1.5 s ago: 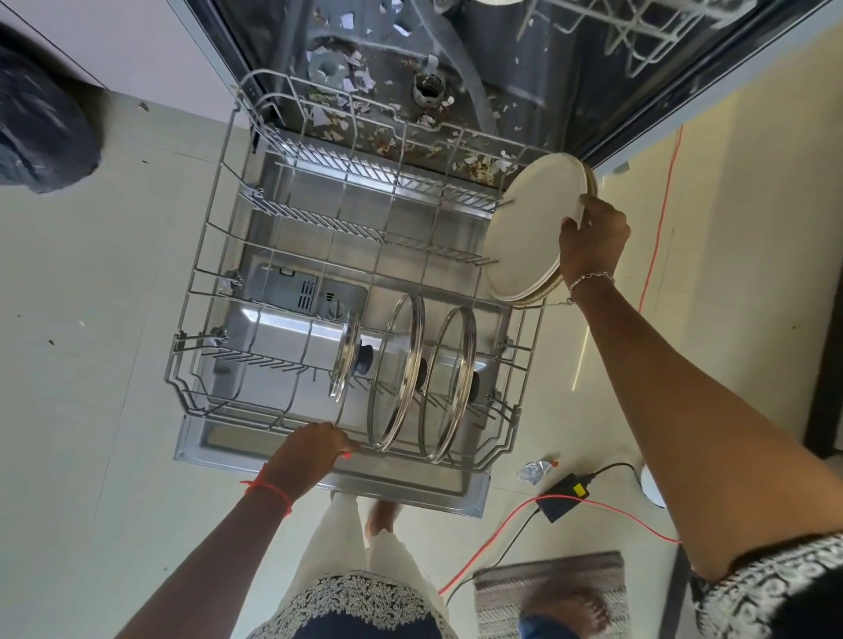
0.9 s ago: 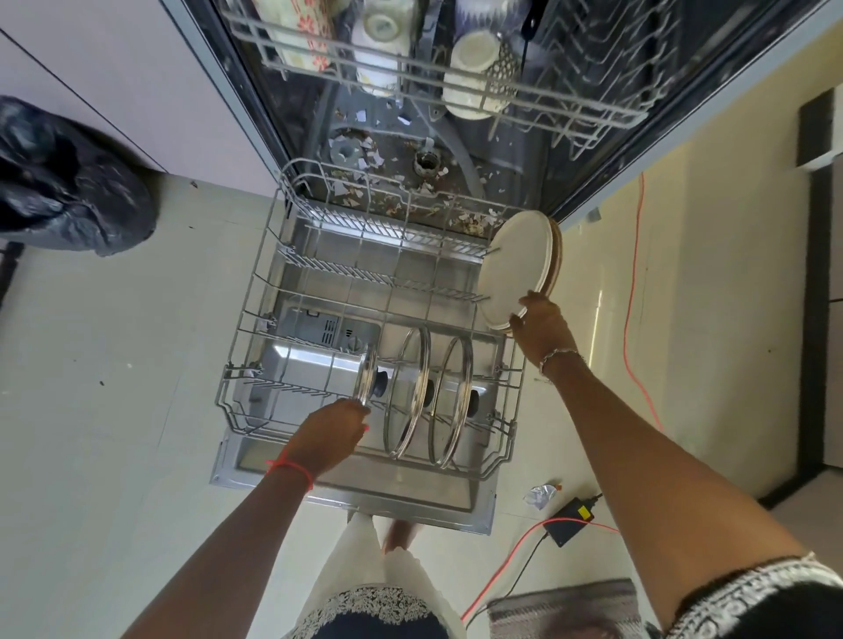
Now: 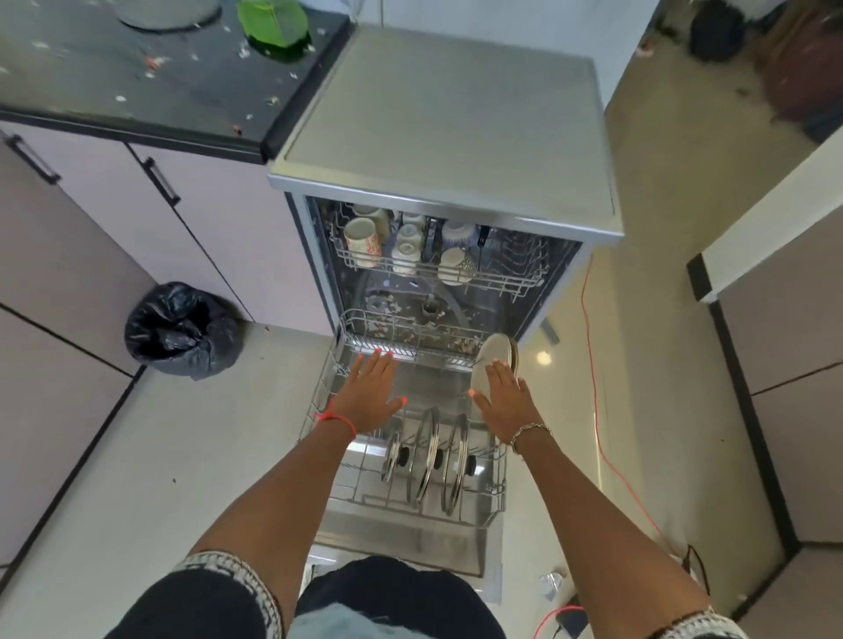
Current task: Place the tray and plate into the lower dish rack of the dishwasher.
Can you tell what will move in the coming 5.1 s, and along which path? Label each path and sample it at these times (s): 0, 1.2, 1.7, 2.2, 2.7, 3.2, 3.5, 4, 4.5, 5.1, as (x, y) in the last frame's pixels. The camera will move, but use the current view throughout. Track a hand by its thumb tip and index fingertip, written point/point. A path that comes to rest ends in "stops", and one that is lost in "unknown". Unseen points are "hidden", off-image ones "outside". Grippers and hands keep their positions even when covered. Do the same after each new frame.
grey speckled round plate: (167, 7) (167, 7) (167, 7) (167, 7) (167, 7) (167, 7) (167, 7) (178, 18) outside outside
left hand: (404, 393)/(396, 351) (177, 351)/(194, 303) (24, 276)/(15, 237) (25, 156)/(10, 129) (58, 55)/(52, 41) (98, 24)/(82, 4) (105, 10)/(93, 6) (98, 3)/(94, 6) (91, 7)/outside (77, 25)/(64, 2)
right hand: (474, 388)/(489, 359) (294, 332)/(323, 302) (128, 269)/(157, 242) (80, 126)/(93, 113) (126, 38)/(139, 38) outside (197, 3)/(217, 1) (220, 3)/(231, 11) outside/(202, 1) outside

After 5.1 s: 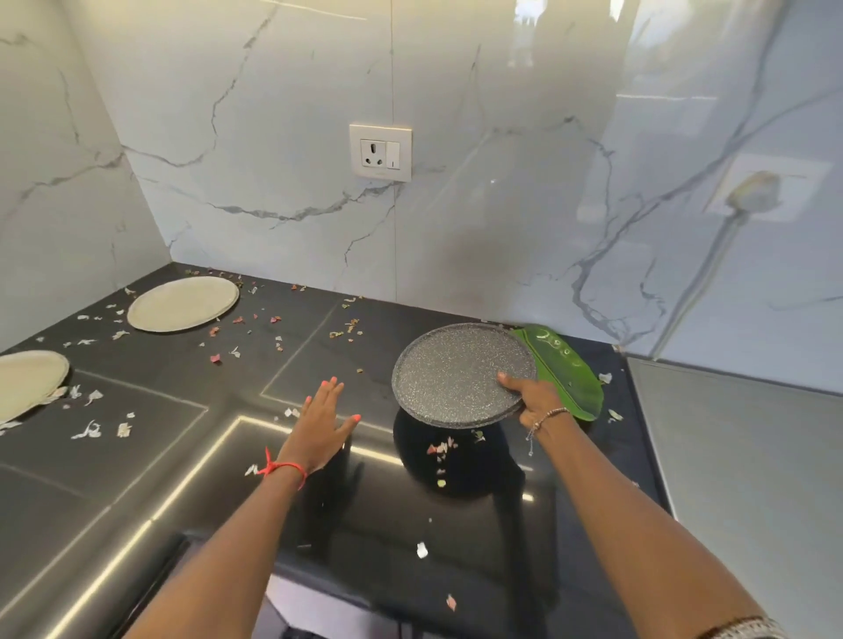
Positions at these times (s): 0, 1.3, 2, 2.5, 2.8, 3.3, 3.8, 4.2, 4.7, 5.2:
grey speckled round plate: (464, 375) outside hidden hidden hidden hidden outside outside outside outside
left hand: (356, 413)/(340, 379) outside unknown
right hand: (492, 381)/(500, 379) outside unknown

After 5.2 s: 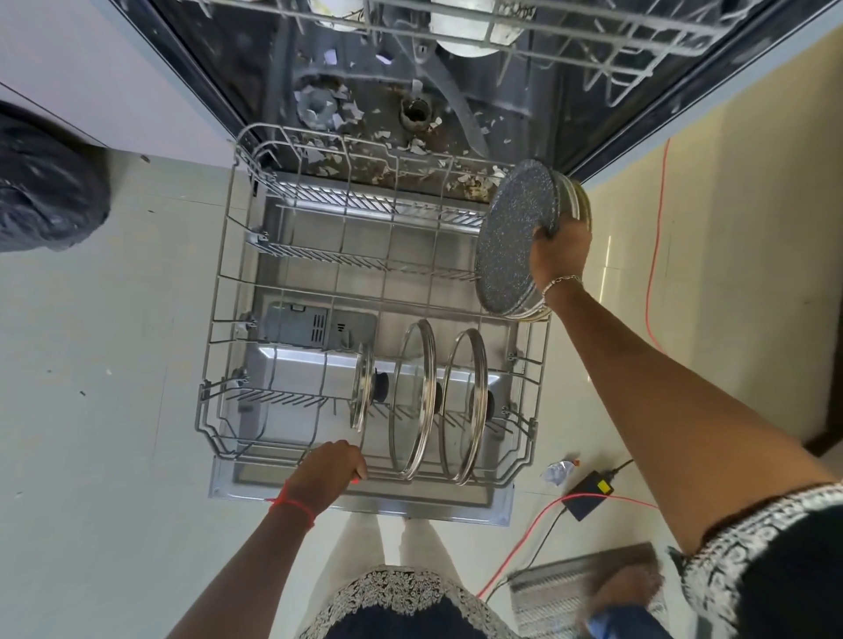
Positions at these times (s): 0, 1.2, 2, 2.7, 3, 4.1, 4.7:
left hand: (358, 464)/(369, 465) (352, 393)/(349, 353) (280, 471)/(262, 337) unknown
right hand: (544, 224)/(546, 226) (561, 253)/(576, 228) (572, 406)/(598, 338) (22, 467)/(185, 303) outside unknown

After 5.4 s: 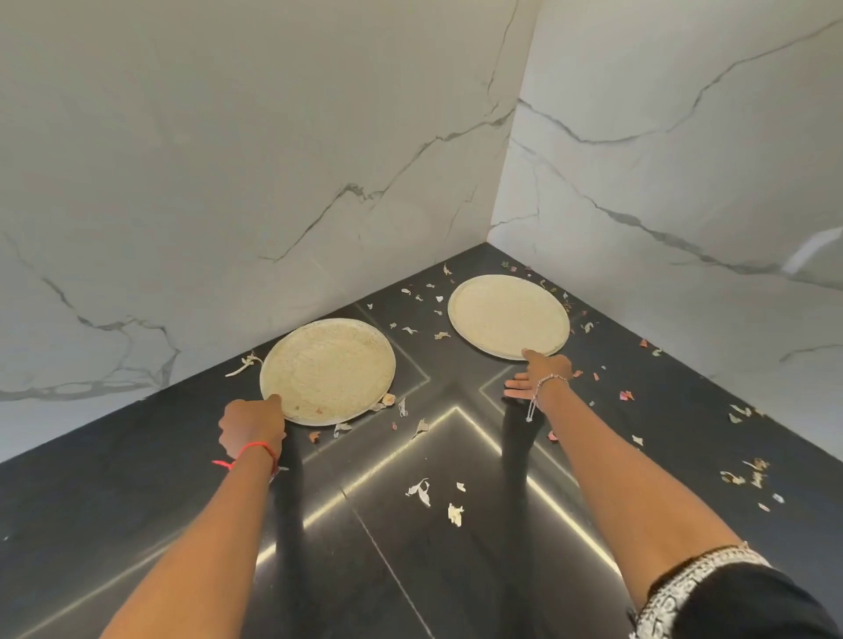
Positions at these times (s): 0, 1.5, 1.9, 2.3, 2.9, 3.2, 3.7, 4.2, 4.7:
cream round plate: (508, 316) (683, 483) outside outside hidden hidden hidden hidden hidden
yellowish cream round plate: (328, 372) (416, 406) (506, 565) outside hidden hidden hidden hidden hidden
left hand: (276, 396)/(266, 409) (381, 454)/(378, 406) outside/(447, 581) outside unknown
right hand: (517, 355)/(522, 368) (715, 524)/(730, 503) outside unknown

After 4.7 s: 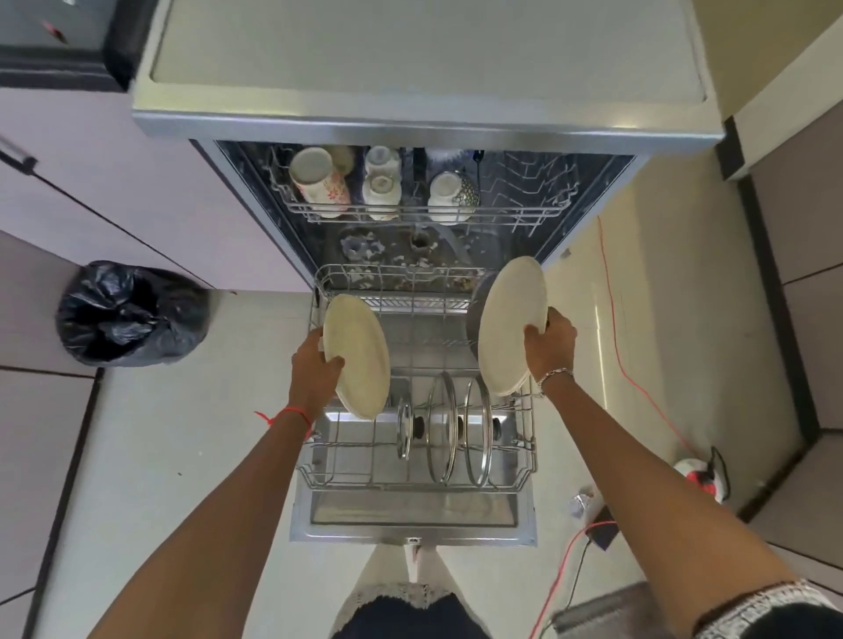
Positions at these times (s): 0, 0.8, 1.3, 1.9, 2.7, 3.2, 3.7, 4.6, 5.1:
cream round plate: (512, 325) (485, 318) stops
yellowish cream round plate: (356, 356) (367, 345) (372, 349) (397, 334) (440, 322) (463, 316) stops
left hand: (341, 360)/(331, 332) (356, 347)/(350, 323) (355, 353)/(347, 332) (361, 345)/(352, 334) unknown
right hand: (528, 327)/(533, 318) (495, 308)/(500, 300) (472, 312)/(487, 291) (422, 324)/(427, 320) unknown

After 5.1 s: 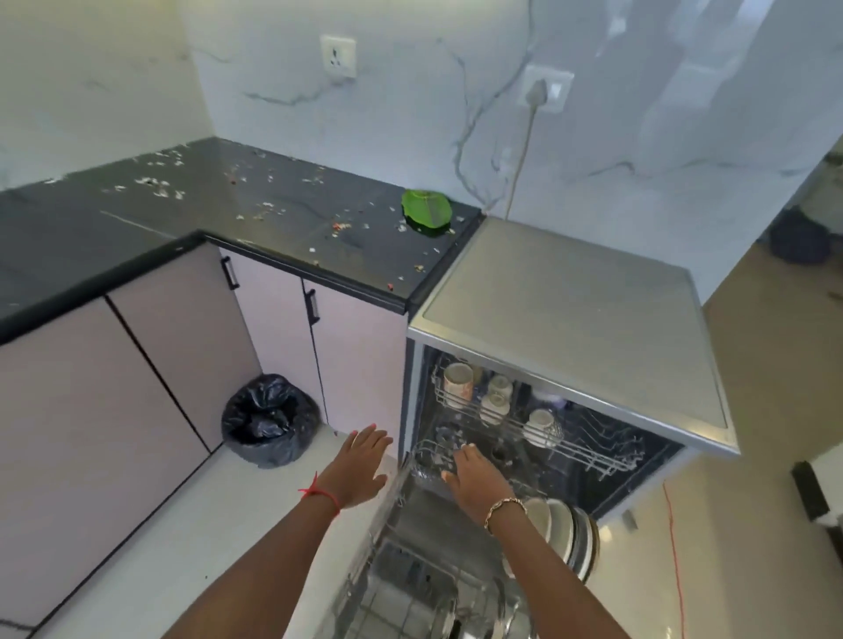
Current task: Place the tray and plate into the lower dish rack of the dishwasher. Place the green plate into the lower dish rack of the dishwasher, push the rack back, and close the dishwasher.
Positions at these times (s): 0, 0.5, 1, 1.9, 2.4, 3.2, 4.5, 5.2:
green leaf-shaped plate: (427, 208) (427, 208) (427, 208) (427, 208) (427, 208) (424, 215) (348, 282) (330, 417)
left hand: (389, 467)/(392, 427) (257, 385)/(268, 353) (240, 302)/(247, 276) (330, 215)/(333, 204) (331, 198)/(336, 197) (336, 208)/(337, 198) (260, 287)/(270, 283) (240, 411)/(249, 416)
right hand: (445, 466)/(455, 444) (308, 386)/(328, 373) (292, 311)/(310, 305) (399, 208)/(409, 211) (433, 207)/(448, 207) (441, 211)/(443, 213) (360, 290)/(361, 289) (342, 430)/(350, 431)

